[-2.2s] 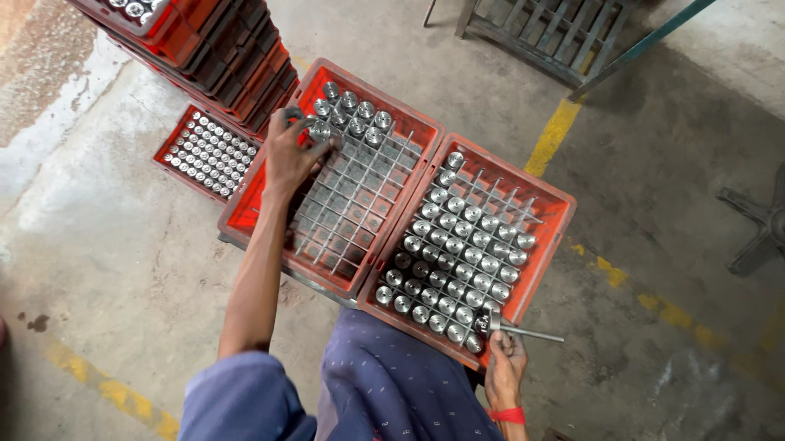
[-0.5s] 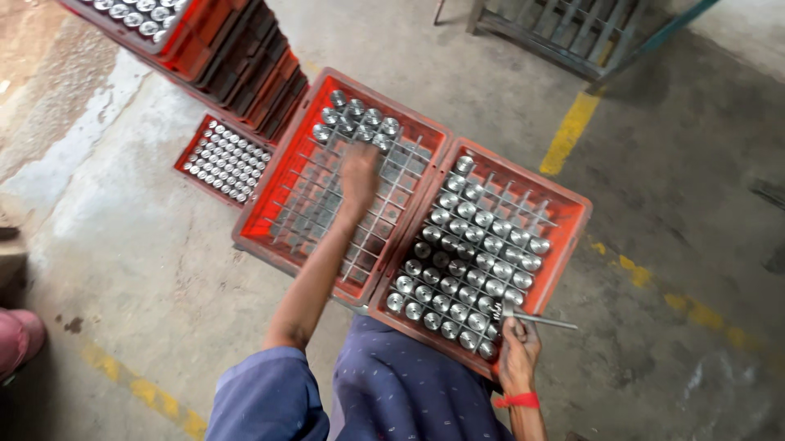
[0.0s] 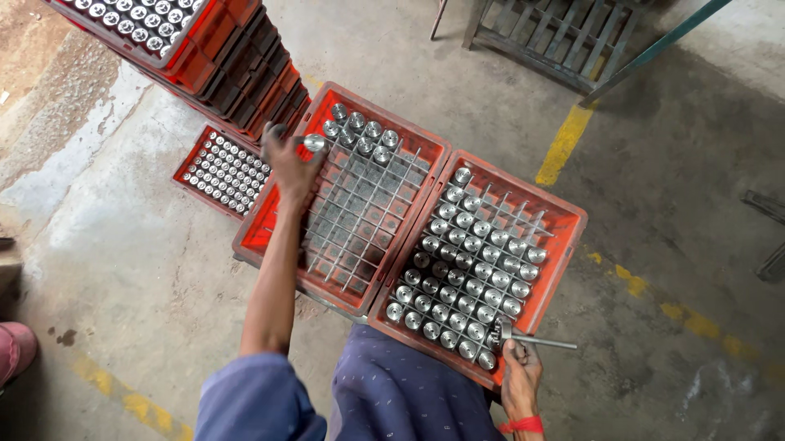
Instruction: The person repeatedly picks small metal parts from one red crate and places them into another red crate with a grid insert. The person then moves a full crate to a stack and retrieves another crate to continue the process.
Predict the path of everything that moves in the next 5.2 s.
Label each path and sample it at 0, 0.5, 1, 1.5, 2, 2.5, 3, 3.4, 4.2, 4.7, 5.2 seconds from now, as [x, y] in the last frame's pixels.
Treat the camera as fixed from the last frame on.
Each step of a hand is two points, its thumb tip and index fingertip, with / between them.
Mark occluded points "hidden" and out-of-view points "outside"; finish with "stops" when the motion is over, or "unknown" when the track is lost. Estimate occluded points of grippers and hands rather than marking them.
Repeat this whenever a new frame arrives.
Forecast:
metal gauge tool with rod handle: [518, 336] [490, 304] [488, 314] [520, 316] [509, 326] [495, 321] [487, 312] [517, 302] [518, 315] [504, 321] [487, 301]
shiny cylindrical metal part: [314, 143] [432, 290] [454, 321] [477, 188] stops
shiny cylindrical metal part: [381, 154] [381, 154] [381, 154] [381, 154] [381, 154] [377, 202] [453, 313] [464, 289] [489, 211] stops
shiny cylindrical metal part: [390, 138] [390, 138] [390, 138] [390, 138] [390, 138] [390, 138] [390, 138] [390, 138] [390, 138] [388, 140] [422, 246]
left hand: [327, 150]/[309, 139] [429, 299]/[435, 278] [454, 340]/[462, 317] [455, 201]/[484, 179] [386, 162]/[375, 141] [401, 219]/[397, 209] [453, 325]/[454, 308] [463, 301]/[464, 276] [410, 159]/[404, 149] [399, 145]/[382, 117] [433, 257]/[428, 247]
right hand: [508, 340]/[511, 330] [475, 319]/[484, 300] [479, 331]/[484, 310] [503, 321]/[511, 312] [496, 329]/[503, 316] [481, 329]/[488, 315] [468, 323]/[479, 303] [503, 313]/[511, 298] [505, 319]/[510, 309] [492, 326]/[497, 315] [473, 313]/[480, 301]

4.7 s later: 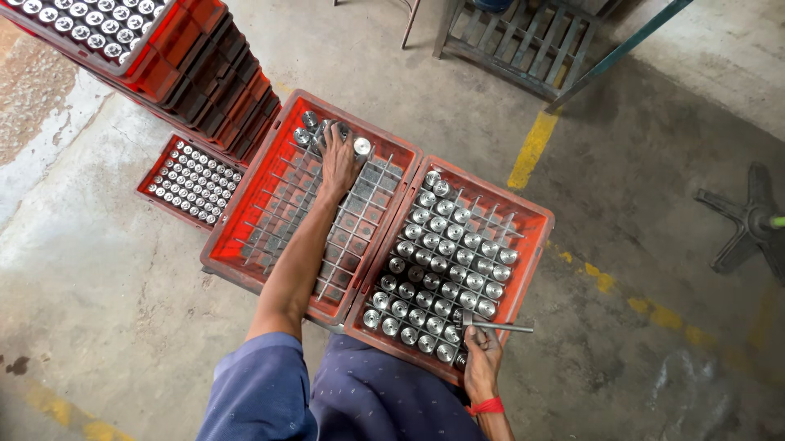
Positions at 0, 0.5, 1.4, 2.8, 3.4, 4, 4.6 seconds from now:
metal gauge tool with rod handle: [481, 323] [464, 304] [519, 302] [464, 303] [468, 310] [492, 313] [489, 321]
shiny cylindrical metal part: [361, 147] [398, 252] [444, 233] [471, 199] stops
shiny cylindrical metal part: [336, 152] [336, 152] [336, 152] [399, 257] [435, 319] [459, 212] [481, 223]
left hand: [372, 152]/[354, 124] [410, 262]/[404, 253] [445, 243]/[437, 227] [413, 266]/[406, 259] [438, 334]/[445, 303] [441, 218]/[456, 208] [350, 142]/[340, 126]
right hand: [469, 328]/[474, 317] [450, 317]/[457, 304] [502, 307]/[509, 299] [452, 315]/[458, 301] [460, 322]/[465, 308] [481, 318]/[487, 310] [478, 327]/[481, 318]

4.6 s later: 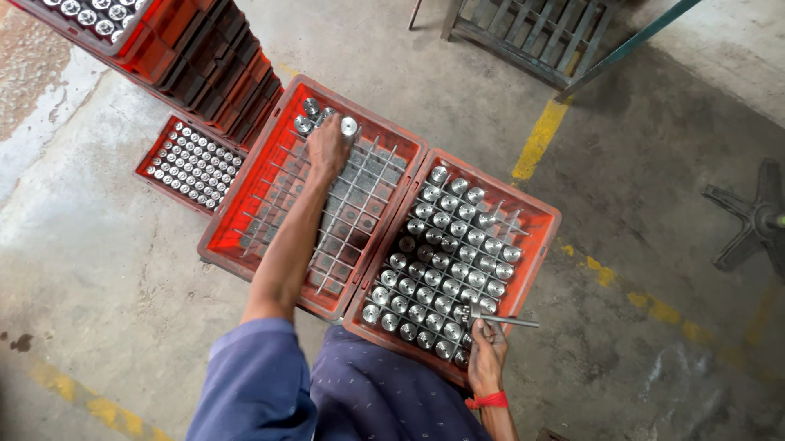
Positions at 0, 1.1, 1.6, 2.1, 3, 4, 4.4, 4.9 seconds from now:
metal gauge tool with rod handle: [488, 316] [463, 311] [495, 316] [487, 319] [467, 301] [498, 318] [482, 320] [484, 341]
shiny cylindrical metal part: [348, 126] [426, 319] [488, 206] stops
shiny cylindrical metal part: [320, 132] [320, 132] [320, 132] [320, 132] [390, 253] [488, 228] [505, 228] [505, 228]
left hand: [352, 130]/[343, 113] [426, 330]/[431, 297] [476, 213]/[494, 187] [372, 168]/[367, 137] [403, 268]/[401, 245] [475, 241]/[493, 220] [433, 203]/[443, 195] [311, 140]/[301, 112]
right hand: [478, 322]/[480, 313] [453, 326]/[460, 309] [483, 321]/[488, 318] [478, 323]/[482, 314] [453, 312]/[460, 298] [484, 323]/[489, 316] [471, 324]/[477, 314] [471, 344]/[478, 332]

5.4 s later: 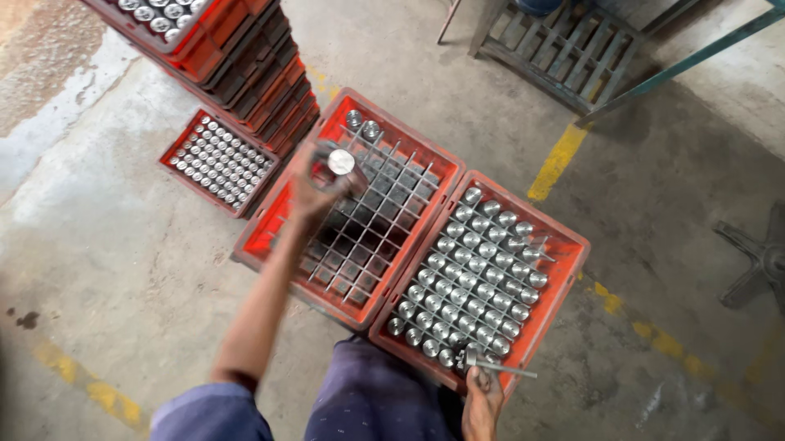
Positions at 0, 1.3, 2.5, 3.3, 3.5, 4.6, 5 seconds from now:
metal gauge tool with rod handle: [485, 363] [549, 368] [493, 373] [472, 340] [467, 352] [517, 368] [495, 373]
shiny cylindrical metal part: [341, 163] [513, 252] [541, 238] stops
shiny cylindrical metal part: [372, 129] [372, 129] [374, 130] [437, 345] [438, 358] [546, 264] [546, 264]
left hand: [355, 180]/[344, 168] [511, 263]/[513, 233] [384, 134]/[370, 117] [440, 355]/[441, 327] [438, 371]/[442, 337] [433, 188]/[434, 163] [347, 123]/[343, 88]
right hand: [471, 366]/[476, 355] [536, 369]/[542, 362] [486, 375]/[495, 366] [461, 353]/[467, 328] [456, 367]/[464, 341] [504, 373]/[510, 360] [483, 375]/[491, 363]

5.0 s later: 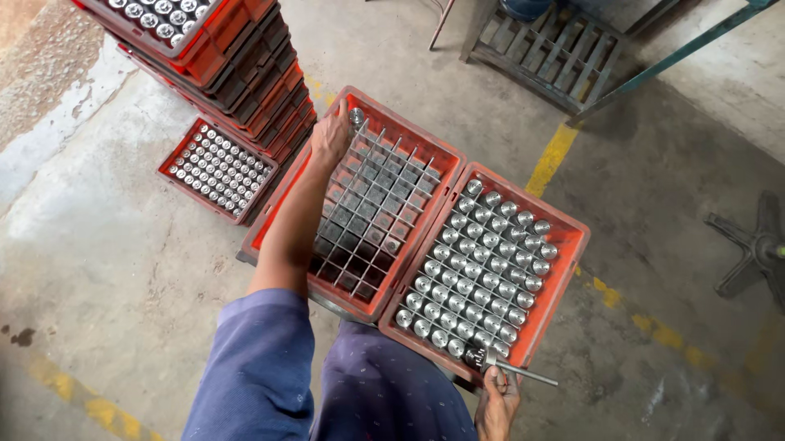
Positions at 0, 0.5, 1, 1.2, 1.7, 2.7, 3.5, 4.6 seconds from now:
metal gauge tool with rod handle: [503, 364] [494, 372] [473, 326] [477, 324] [492, 343] [533, 378] [402, 365] hidden
red crate of metal parts: [483, 274] [483, 274] [483, 274] [483, 274] [483, 274] [483, 274] [466, 259] [494, 347]
shiny cylindrical metal part: [356, 116] [360, 122] [420, 320] [438, 330] [459, 342] [550, 231] hidden hidden
left hand: [348, 122]/[343, 88] [362, 137]/[351, 113] [425, 327]/[424, 307] [437, 338]/[435, 321] [453, 342]/[459, 326] [536, 230]/[556, 222] [371, 333]/[392, 316] [477, 370]/[467, 368]
right hand: [491, 366]/[498, 355] [484, 371]/[499, 359] [462, 339]/[467, 318] [463, 339]/[467, 314] [482, 355]/[490, 335] [534, 386]/[528, 370] [420, 344]/[402, 340] [516, 391]/[518, 381]

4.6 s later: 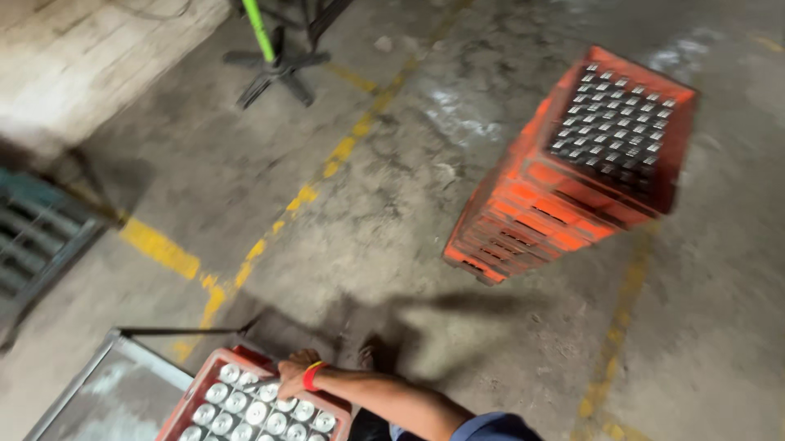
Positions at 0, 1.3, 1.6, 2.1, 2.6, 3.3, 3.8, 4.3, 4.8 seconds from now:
metal gauge tool with rod handle: hidden hidden hidden hidden [633, 0] outside outside [540, 178] [424, 402]
red crate of metal parts: [251, 414] [479, 282] [619, 181] [665, 109] [662, 102] [662, 92] [656, 88] [615, 101] hidden
left hand: [294, 414]/[293, 424] [393, 341]/[402, 358] [570, 265]/[529, 255] [664, 155]/[611, 162] [675, 144]/[631, 161] [652, 135]/[614, 152] [655, 134]/[591, 148] outside/[438, 428] outside
right hand: [284, 403]/[288, 385] [571, 246]/[573, 234] [652, 125]/[642, 114] [657, 32]/[676, 17] [618, 20]/outside [645, 18]/[658, 3] [624, 6]/outside [592, 133]/[584, 144] [430, 416]/[431, 397]

